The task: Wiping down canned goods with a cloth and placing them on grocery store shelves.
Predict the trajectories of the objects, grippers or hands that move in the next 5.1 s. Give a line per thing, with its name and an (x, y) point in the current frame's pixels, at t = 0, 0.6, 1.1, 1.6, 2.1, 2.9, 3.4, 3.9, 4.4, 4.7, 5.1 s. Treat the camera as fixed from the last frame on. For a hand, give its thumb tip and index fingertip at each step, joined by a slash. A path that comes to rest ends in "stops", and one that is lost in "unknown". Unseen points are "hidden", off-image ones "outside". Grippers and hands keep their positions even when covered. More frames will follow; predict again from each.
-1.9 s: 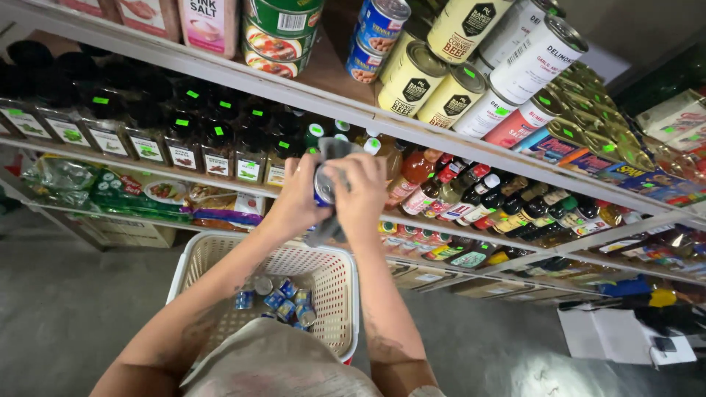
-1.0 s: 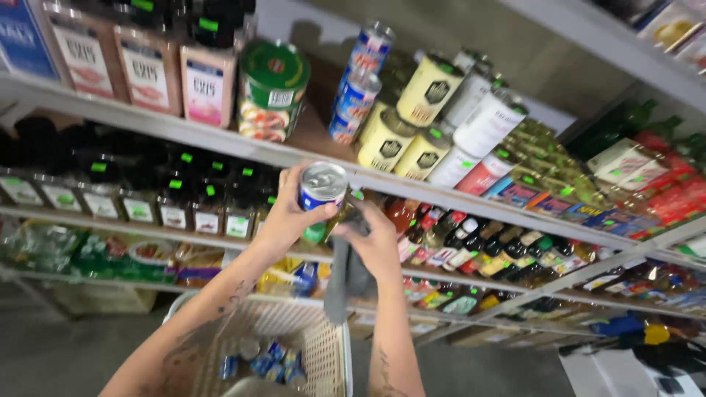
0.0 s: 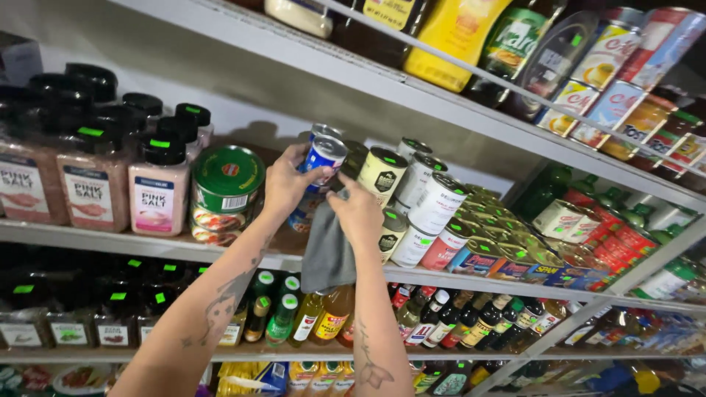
gray cloth: (328, 248) (332, 253) (336, 254) (335, 256) (307, 278) (302, 278) stops
left hand: (332, 172)/(312, 148) (334, 179)/(313, 159) (333, 177)/(316, 158) (332, 179)/(316, 162) (339, 200)/(314, 173) (335, 203)/(314, 186) (343, 198)/(321, 193) (340, 199)/(323, 196) (340, 199)/(323, 196) (333, 207)/(313, 190) (330, 205)/(313, 187)
right hand: (330, 197)/(337, 180) (339, 204)/(343, 184) (341, 206)/(344, 176) (341, 207)/(343, 184) (317, 228)/(319, 213) (313, 238)/(318, 217) (311, 234)/(319, 220) (307, 235)/(312, 221) (302, 238)/(309, 220) (308, 236)/(309, 220) (310, 236)/(308, 225)

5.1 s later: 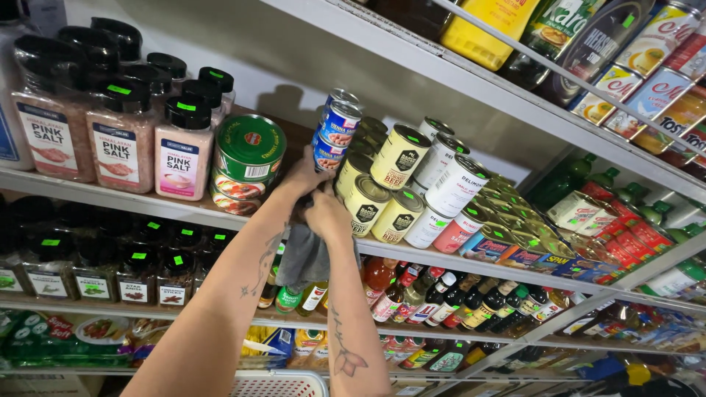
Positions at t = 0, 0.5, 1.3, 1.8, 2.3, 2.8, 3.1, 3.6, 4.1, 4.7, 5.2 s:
gray cloth: (302, 253) (303, 253) (306, 254) (308, 257) outside outside outside outside (263, 352) (277, 342) (264, 343)
small blue sausage can: hidden hidden hidden hidden hidden outside outside outside (257, 356) (256, 303) (263, 305)
left hand: (335, 174)/(317, 155) (334, 174)/(316, 156) (335, 176)/(315, 158) (326, 195)/(325, 191) outside outside outside outside (264, 376)/(256, 334) (261, 328)/(253, 281) (267, 315)/(261, 281)
right hand: (315, 208)/(312, 196) (313, 208)/(313, 194) (315, 207)/(316, 194) (316, 226)/(320, 211) outside outside outside outside/(262, 393) (251, 354)/(255, 344) (283, 313)/(281, 318) (259, 317)/(262, 310)

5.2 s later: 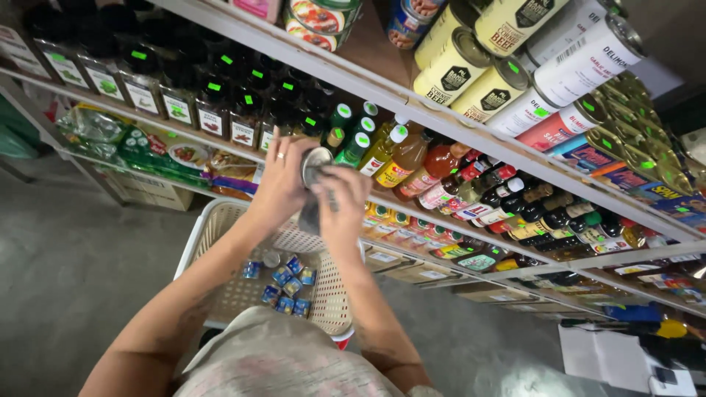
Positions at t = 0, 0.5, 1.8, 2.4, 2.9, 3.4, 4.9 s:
gray cloth: (312, 204) (334, 173) (342, 180) (349, 200) (337, 204) (332, 190) (337, 209)
small blue sausage can: (316, 168) (320, 168) (332, 177) (333, 172) (324, 180) (318, 170) (334, 170)
left hand: (317, 178)/(318, 143) (319, 152)/(336, 167) (335, 204)/(340, 157) (327, 155)/(345, 179) (324, 210)/(325, 161) (320, 207)/(322, 153) (324, 195)/(337, 150)
right hand: (311, 179)/(316, 173) (328, 179)/(326, 161) (349, 163)/(348, 164) (369, 157)/(356, 159) (332, 143)/(331, 151) (332, 168)/(342, 158) (338, 173)/(343, 173)

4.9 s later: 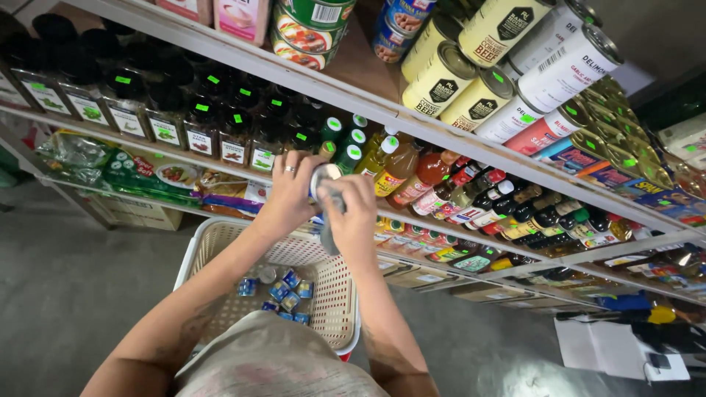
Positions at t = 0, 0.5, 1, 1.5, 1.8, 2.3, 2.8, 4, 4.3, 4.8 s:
gray cloth: (330, 221) (317, 202) (341, 205) (330, 181) (326, 167) (329, 221) (334, 200) (344, 194) (333, 208) (377, 160)
small blue sausage can: (324, 183) (317, 175) (324, 179) (322, 173) (313, 157) (325, 157) (327, 165) (324, 164) (334, 167) (392, 65)
left hand: (316, 208)/(326, 163) (303, 151)/(328, 166) (346, 203)/(326, 152) (329, 193)/(328, 158) (309, 143)/(330, 151) (346, 184)/(320, 132) (326, 182)/(319, 140) (294, 134)/(335, 158) (327, 135)/(340, 159) (403, 106)/(389, 34)
right hand: (328, 186)/(332, 185) (346, 178)/(353, 166) (369, 165)/(361, 155) (317, 168)/(325, 143) (315, 179)/(335, 148) (350, 173)/(352, 169) (330, 174)/(341, 166) (371, 145)/(362, 152) (358, 154)/(352, 156) (385, 110)/(415, 85)

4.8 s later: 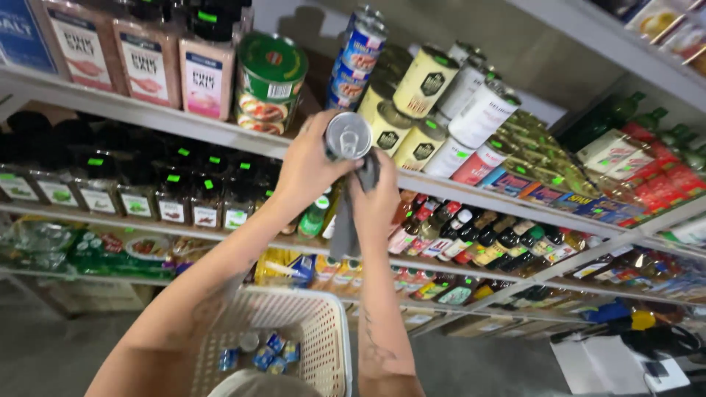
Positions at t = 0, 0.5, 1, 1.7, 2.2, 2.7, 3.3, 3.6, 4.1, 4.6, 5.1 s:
gray cloth: (347, 215) (344, 197) (351, 201) (352, 203) (351, 205) (350, 205) (350, 207) (346, 205) (275, 313) outside outside
small blue sausage can: (347, 138) (340, 132) (341, 137) (344, 129) (345, 124) (346, 123) (346, 124) (329, 124) stops
left hand: (362, 168)/(342, 115) (347, 136)/(329, 117) (322, 126)/(318, 99) (327, 129)/(330, 121) (325, 126)/(331, 120) (331, 133)/(332, 119) (329, 131)/(331, 119) (335, 138)/(338, 116) (273, 319)/(272, 292) outside outside
right hand: (348, 172)/(370, 150) (346, 157)/(353, 129) (351, 165)/(364, 131) (346, 163)/(355, 136) (344, 160)/(354, 130) (344, 158)/(356, 131) (343, 157)/(357, 132) (340, 164)/(352, 142) (270, 295)/(278, 275) outside outside

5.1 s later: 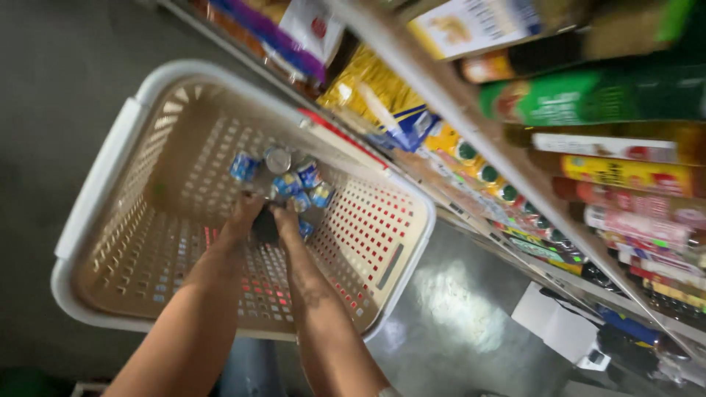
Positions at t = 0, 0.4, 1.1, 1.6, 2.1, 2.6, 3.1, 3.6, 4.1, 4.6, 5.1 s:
gray cloth: (266, 224) (335, 198) (613, 375) (482, 327) outside (578, 393) outside (524, 262) (613, 330) (638, 248) (529, 301)
small blue sausage can: (256, 202) (299, 153) (565, 199) (532, 274) (528, 198) (559, 195) (672, 319) (629, 244) (623, 226) (620, 221) (688, 236)
left hand: (260, 182)/(255, 195) (307, 182)/(293, 140) (544, 252)/(702, 133) (529, 252)/(637, 244) (552, 199)/(635, 154) (484, 230)/(702, 146) outside (668, 321)/(628, 182) (532, 259)/outside (550, 253)/outside (686, 365)/outside
right hand: (271, 201)/(282, 196) (338, 166)/(370, 165) (559, 382)/(621, 365) outside/(679, 150) unknown

